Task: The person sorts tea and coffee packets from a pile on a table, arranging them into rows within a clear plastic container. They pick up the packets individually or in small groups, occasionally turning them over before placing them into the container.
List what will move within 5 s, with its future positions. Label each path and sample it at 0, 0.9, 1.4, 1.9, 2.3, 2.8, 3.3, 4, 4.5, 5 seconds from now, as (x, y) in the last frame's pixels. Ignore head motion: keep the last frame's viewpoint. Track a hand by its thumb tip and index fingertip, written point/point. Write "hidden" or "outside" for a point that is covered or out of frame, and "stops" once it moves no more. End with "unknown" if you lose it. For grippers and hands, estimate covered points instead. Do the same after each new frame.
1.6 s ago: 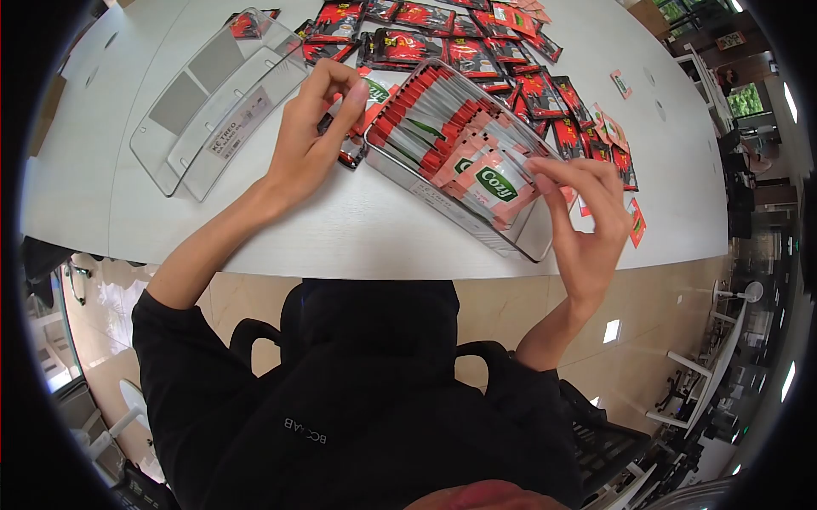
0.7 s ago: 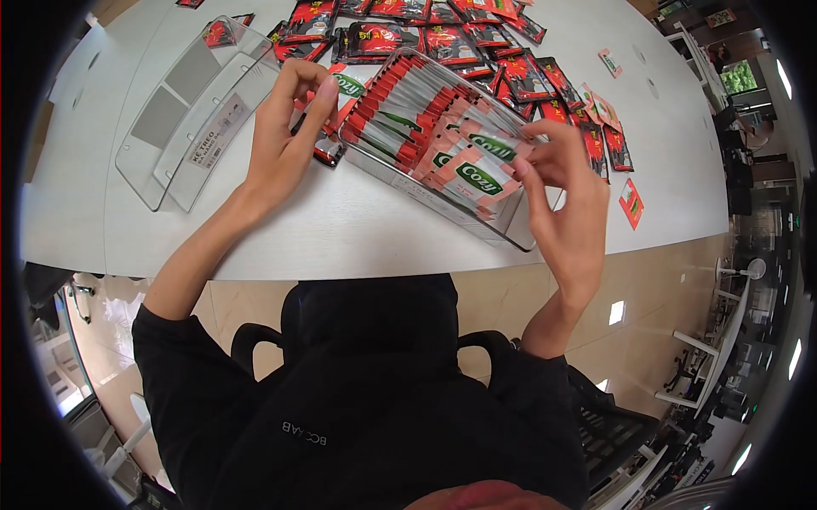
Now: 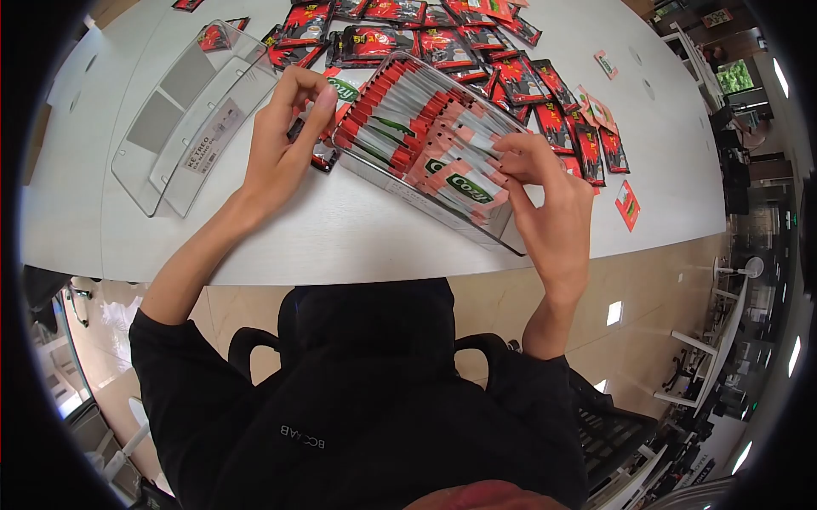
pink Cozy tea packet: (470, 187) (470, 188) (470, 188) (470, 188) (470, 188) (470, 188) (470, 188) (453, 194) (447, 201) (450, 161)
right hand: (505, 176)/(509, 151) (514, 133)/(514, 116) (478, 118)/(471, 78) (515, 127)/(518, 94) (507, 123)/(514, 87) (520, 127)/(528, 103) (546, 127)/(557, 105) (487, 189)/(496, 175) (479, 211)/(499, 208) (497, 259)/(558, 169)

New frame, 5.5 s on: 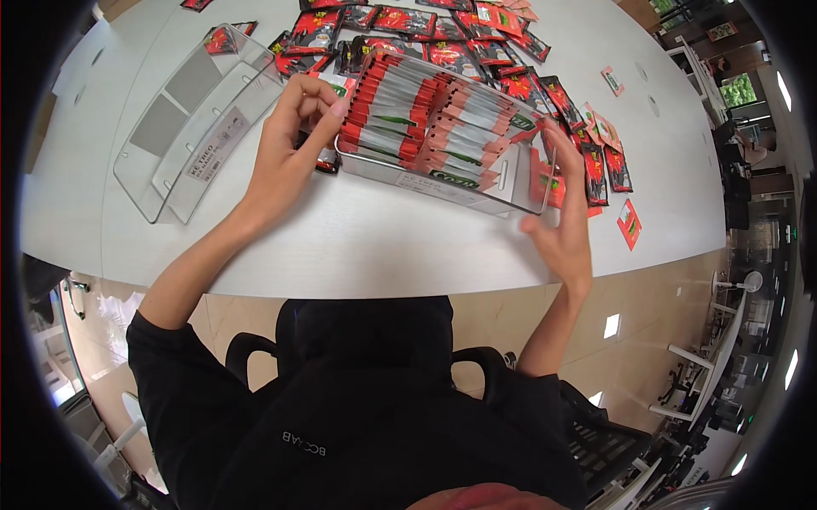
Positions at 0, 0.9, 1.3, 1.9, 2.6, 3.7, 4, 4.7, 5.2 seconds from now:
bunch of red Cozy tea packets: (337, 89) (337, 89) (328, 88) (319, 80) (339, 90) (316, 115) (313, 105) (316, 119) (320, 121)
left hand: (343, 106)/(336, 106) (338, 106)/(337, 105) (329, 115)/(325, 76) (321, 119)/(318, 52) (306, 90)/(285, 34) (325, 133)/(328, 83) (325, 135)/(329, 67) (311, 148)/(323, 94) (318, 143)/(320, 94)
right hand: (508, 211)/(558, 132) (557, 127)/(554, 116) (563, 122)/(562, 112) (558, 122)/(558, 114) stops

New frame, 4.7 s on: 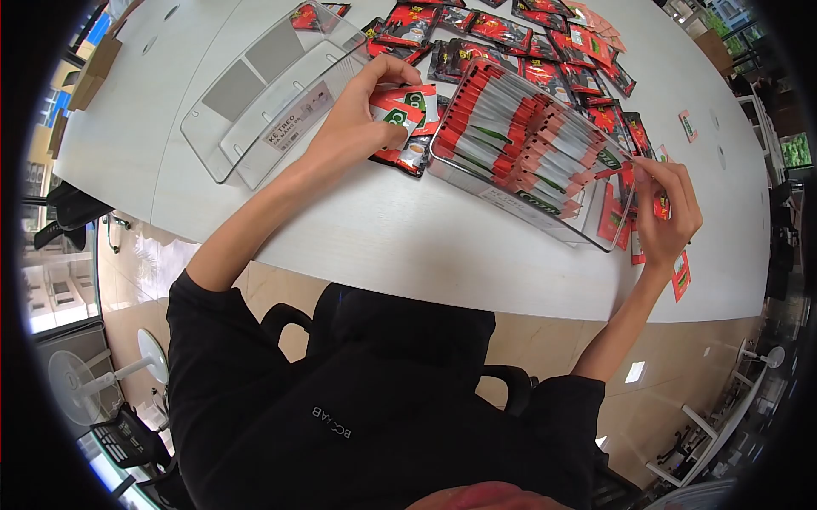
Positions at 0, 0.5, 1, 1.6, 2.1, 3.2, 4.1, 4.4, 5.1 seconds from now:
bunch of red Cozy tea packets: (405, 113) (409, 116) (414, 123) (409, 114) (407, 90) (416, 135) (652, 143) (648, 146) (642, 148)
left hand: (395, 141)/(415, 90) (402, 138)/(412, 89) (402, 144)/(413, 93) (409, 121)/(408, 65) (418, 105)/(413, 59) (426, 142)/(409, 102) (366, 49)/(377, 60) stops
right hand: (639, 168)/(640, 159) (637, 168)/(636, 159) (636, 168)/(634, 158) (635, 169)/(634, 159) (635, 169)/(633, 159) (500, 139)/(499, 127) (684, 137)/(679, 107) (681, 140)/(674, 110) (673, 133)/(665, 115)

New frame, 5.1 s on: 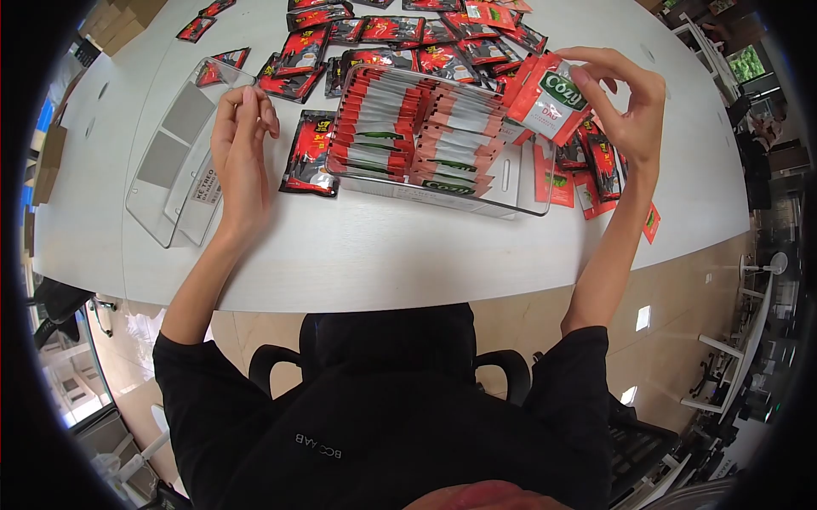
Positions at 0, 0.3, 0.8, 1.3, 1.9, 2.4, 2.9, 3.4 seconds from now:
bunch of red Cozy tea packets: (548, 98) (552, 94) (546, 94) (524, 116) (514, 108) hidden hidden hidden
right hand: (580, 71)/(562, 56) (584, 69)/(568, 53) (569, 72)/(559, 54) (569, 76)/(558, 57) (539, 111)/(532, 91) (544, 104)/(527, 89) (511, 104)/(510, 93) (483, 94)/(491, 88)

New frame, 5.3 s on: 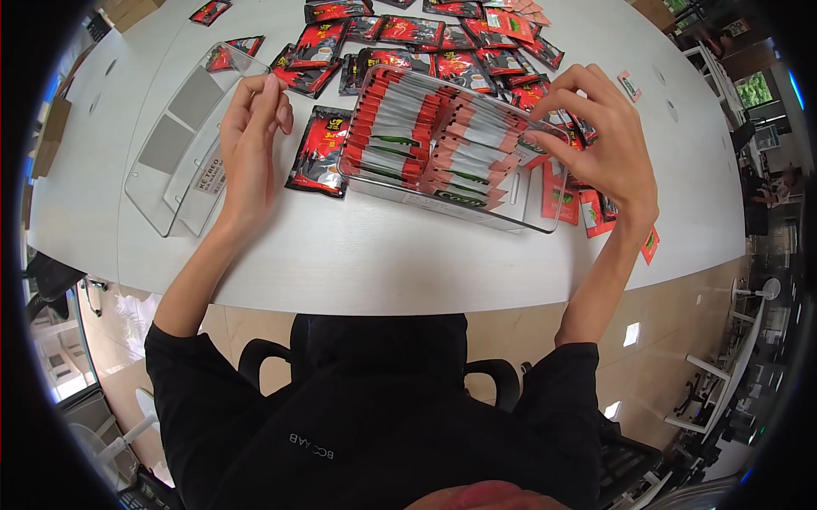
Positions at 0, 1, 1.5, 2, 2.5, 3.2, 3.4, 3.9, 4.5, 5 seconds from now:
red Cozy tea packet: (509, 24) (509, 24) (509, 24) (519, 23) (530, 29) (570, 102) (543, 126) (533, 141) (533, 155) (531, 156)
left hand: (270, 79)/(285, 91) (310, 86)/(316, 98) (298, 86)/(308, 98) stops
right hand: (538, 133)/(548, 117) (557, 68)/(548, 53) (545, 58)/(541, 42) (535, 65)/(535, 47) (553, 55)/(553, 45) (569, 121)/(561, 92) (553, 140)/(552, 114) (535, 134)/(535, 122) (587, 138)/(594, 124) (535, 152)/(531, 121)

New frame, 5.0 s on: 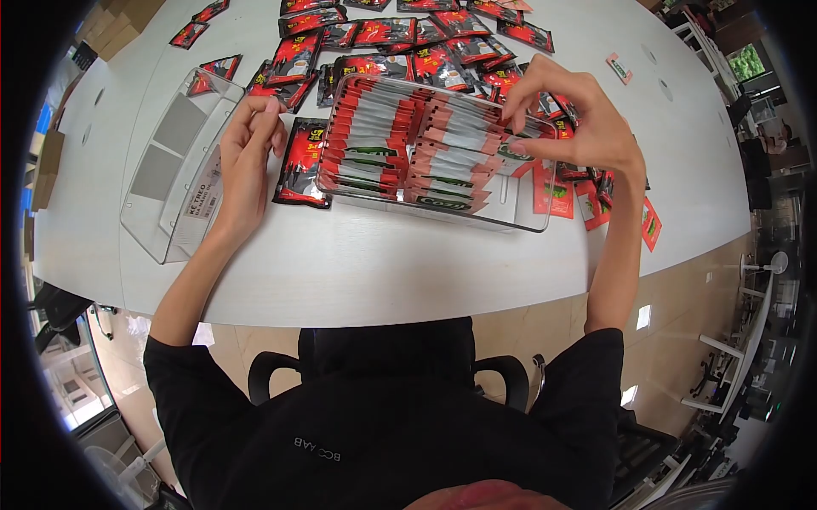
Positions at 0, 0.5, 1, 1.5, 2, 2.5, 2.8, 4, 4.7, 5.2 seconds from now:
red Cozy tea packet: (514, 153) (516, 156) (515, 154) (524, 144) (545, 116) (541, 115) (537, 98) (523, 128) hidden hidden
right hand: (519, 148)/(511, 117) (515, 131)/(517, 110) (519, 130)/(508, 108) (550, 136)/(532, 113) (584, 104)/(562, 81) (566, 92)/(541, 69) (570, 87)/(546, 62) (558, 76)/(548, 60) (558, 70)/(547, 57) (619, 73)/(614, 64)

